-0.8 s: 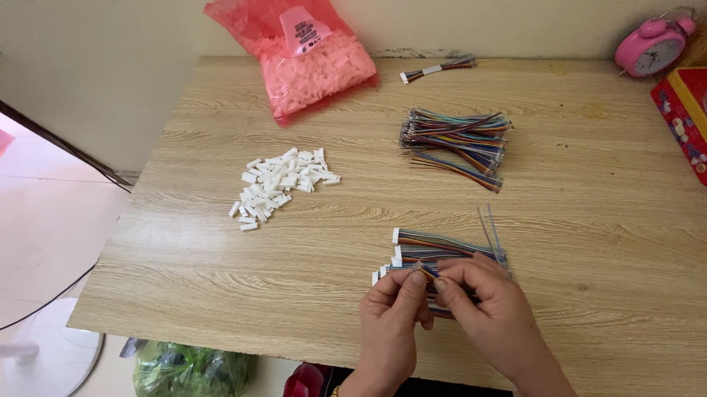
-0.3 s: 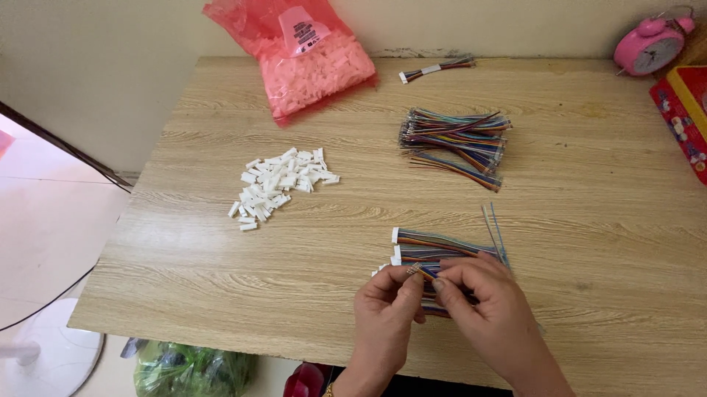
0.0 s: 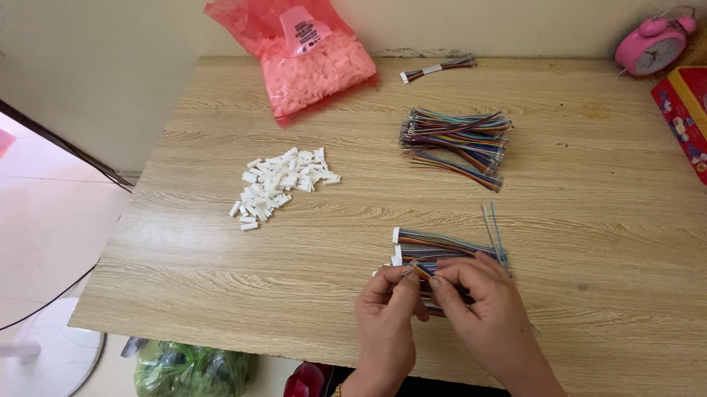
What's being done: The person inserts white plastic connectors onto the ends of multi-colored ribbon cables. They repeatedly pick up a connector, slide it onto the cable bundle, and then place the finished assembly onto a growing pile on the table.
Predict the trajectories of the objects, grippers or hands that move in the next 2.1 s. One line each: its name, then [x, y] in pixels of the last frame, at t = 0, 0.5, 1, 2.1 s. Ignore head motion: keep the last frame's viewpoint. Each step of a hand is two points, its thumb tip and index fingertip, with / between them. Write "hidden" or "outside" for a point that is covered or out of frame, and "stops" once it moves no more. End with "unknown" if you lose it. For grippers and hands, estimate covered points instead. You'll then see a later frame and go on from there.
left hand: [413, 276]/[420, 279] [412, 276]/[425, 271] [414, 274]/[424, 277] [401, 285]/[415, 257]

